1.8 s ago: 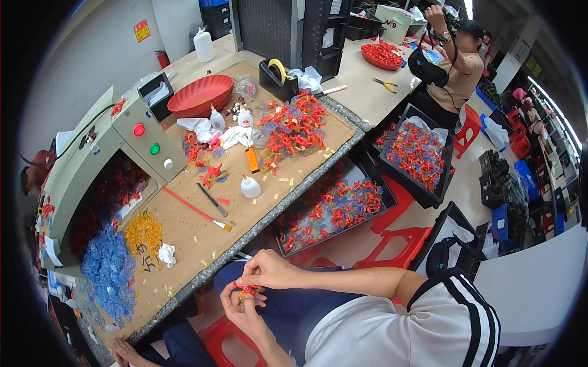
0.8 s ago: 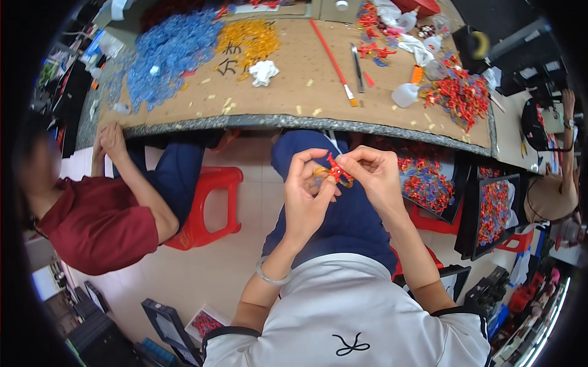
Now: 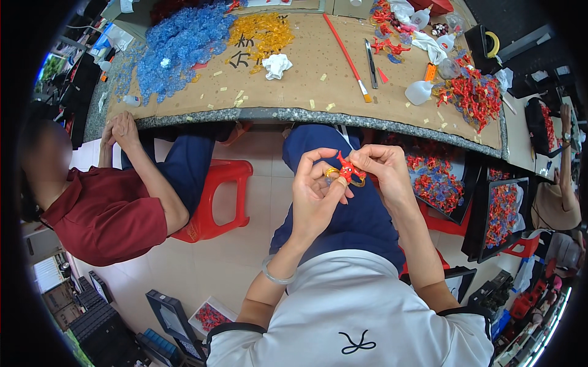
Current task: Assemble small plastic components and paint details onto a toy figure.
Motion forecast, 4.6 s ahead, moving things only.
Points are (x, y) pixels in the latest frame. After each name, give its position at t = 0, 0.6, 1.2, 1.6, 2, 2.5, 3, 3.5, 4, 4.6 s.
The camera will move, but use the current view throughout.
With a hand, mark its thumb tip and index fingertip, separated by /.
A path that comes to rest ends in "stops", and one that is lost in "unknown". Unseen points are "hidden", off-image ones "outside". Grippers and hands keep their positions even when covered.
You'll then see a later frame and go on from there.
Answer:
red toy figure with yellow and blue parts: (346, 171) (314, 178) (366, 155) (403, 214) hidden hidden hidden hidden hidden hidden
red toy figure with yellow and blue parts: hidden hidden hidden hidden hidden hidden hidden (428, 159) (403, 223) (381, 173)
left hand: (343, 178)/(335, 154) (314, 179)/(313, 164) (371, 169)/(366, 134) (391, 219)/(396, 188) (369, 187)/(373, 170) (367, 188)/(371, 174) (375, 189)/(380, 176) (368, 191)/(375, 179) (396, 216)/(401, 212) (380, 182)/(378, 167)
right hand: (353, 151)/(349, 162) (354, 166)/(350, 163) (390, 177)/(390, 162) (406, 215)/(399, 218) (508, 222)/(502, 220) (454, 195)/(450, 193) (428, 136)/(437, 136) (437, 159)/(437, 160) (412, 211)/(407, 206) (392, 169)/(387, 164)

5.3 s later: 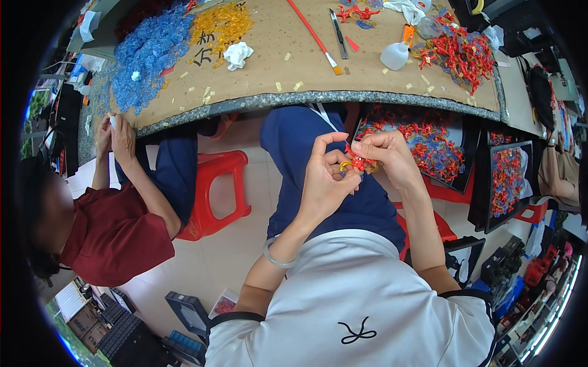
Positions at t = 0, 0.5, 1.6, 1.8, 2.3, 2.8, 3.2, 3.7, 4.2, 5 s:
red toy figure with yellow and blue parts: (359, 162) (359, 162) (346, 150) (351, 145) (352, 141) (360, 146) (345, 145) (277, 144) (292, 134) (353, 133)
red-handled paintbrush: (314, 35) (314, 35) (314, 35) (314, 35) (314, 35) (314, 35) (314, 35) (299, 30) (358, 36) (456, 165)
left hand: (357, 172)/(345, 138) (357, 174)/(346, 139) (346, 160)/(343, 138) (341, 148)/(343, 132) (348, 151)/(345, 130) (358, 160)/(349, 131) (343, 155)/(344, 137) (279, 151)/(283, 138) (290, 141)/(295, 133) (354, 147)/(351, 136)
right hand: (354, 144)/(356, 158) (356, 143)/(356, 159) (363, 151)/(362, 148) (369, 141)/(364, 136) (376, 142)/(371, 129) (373, 145)/(371, 137) (358, 141)/(355, 136) (310, 54)/(311, 46) (360, 106)/(369, 99) (386, 152)/(400, 149)

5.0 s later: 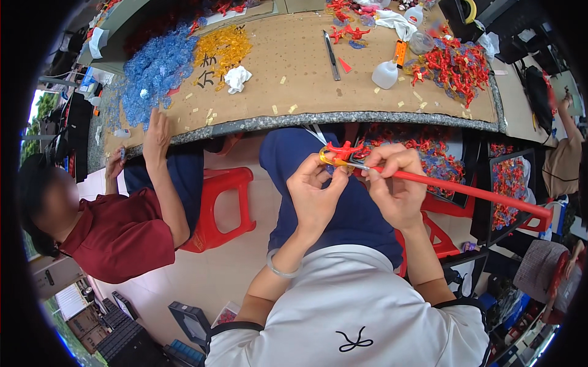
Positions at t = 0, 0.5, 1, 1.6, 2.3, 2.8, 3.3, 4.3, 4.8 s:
red toy figure with yellow and blue parts: (343, 153) (340, 156) (333, 157) (311, 150) (301, 150) (309, 154) (342, 174) (338, 167) (331, 167)
red-handled paintbrush: (436, 183) (444, 178) (440, 156) (402, 129) (415, 137) (414, 171) (405, 197) (388, 199) (387, 198)
left hand: (344, 167)/(341, 156) (339, 168)/(337, 159) (333, 169)/(331, 159) (314, 157)/(318, 149) (306, 159)/(309, 150) (310, 159)/(315, 152) (335, 177)/(340, 167) (343, 179)/(342, 169) (334, 175)/(337, 165)
right hand: (372, 172)/(384, 169) (369, 173)/(379, 167) (366, 168)/(372, 161) (362, 166)/(369, 159) (368, 153)/(371, 147) (373, 149)/(371, 139) (358, 168)/(350, 152) (340, 171)/(340, 159) (339, 171)/(340, 158)

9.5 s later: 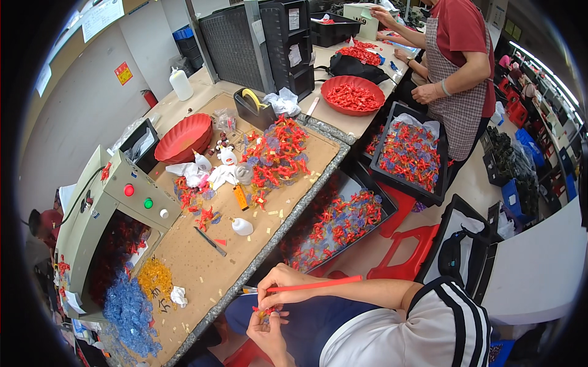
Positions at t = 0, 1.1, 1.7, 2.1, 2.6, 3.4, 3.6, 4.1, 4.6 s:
red toy figure with yellow and blue parts: (266, 312) (266, 310) (271, 300) (273, 301) (272, 300) (262, 301) (259, 301) (260, 303) (271, 302)
red-handled paintbrush: (303, 287) (297, 280) (290, 265) (290, 266) (292, 265) (290, 265) (307, 276) (301, 272) (274, 239)
left hand: (274, 310)/(271, 304) (270, 316)/(254, 305) (274, 304)/(257, 298) (276, 306)/(260, 301) (274, 306)/(260, 301) (264, 308)/(254, 303) (264, 309)/(252, 305) (266, 309)/(248, 306) (274, 309)/(253, 305)
right hand: (265, 306)/(266, 306) (260, 305)/(262, 304) (263, 290)/(264, 292) (265, 291)/(269, 292) (264, 292)/(269, 293) (266, 281)/(255, 279) (275, 306)/(270, 302) (263, 290)/(261, 286) (263, 273)/(264, 280)

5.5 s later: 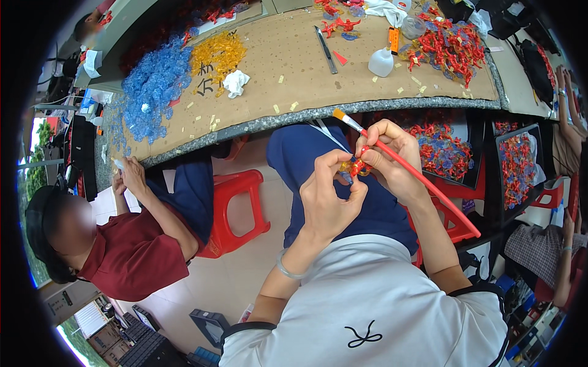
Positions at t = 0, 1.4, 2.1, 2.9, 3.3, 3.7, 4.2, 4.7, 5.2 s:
red toy figure with yellow and blue parts: (357, 166) (345, 177) (201, 43) hidden hidden hidden hidden hidden hidden
red-handled paintbrush: (409, 168) (384, 178) (383, 179) (297, 58) (304, 51) (292, 58) stops
left hand: (354, 176)/(341, 152) (341, 186)/(348, 155) (208, 39)/(209, 46) (293, 187)/(295, 175) (292, 173)/(296, 162) (307, 155)/(309, 142) (320, 158)/(323, 151) (316, 162)/(294, 140) (298, 153)/(284, 136)
right hand: (360, 153)/(368, 143) (344, 169)/(351, 163) (341, 163)/(344, 154) (305, 70)/(324, 79) (312, 74)/(322, 79) (376, 173)/(384, 170) (430, 180)/(433, 182) (327, 162)/(334, 133) (328, 158)/(335, 132)

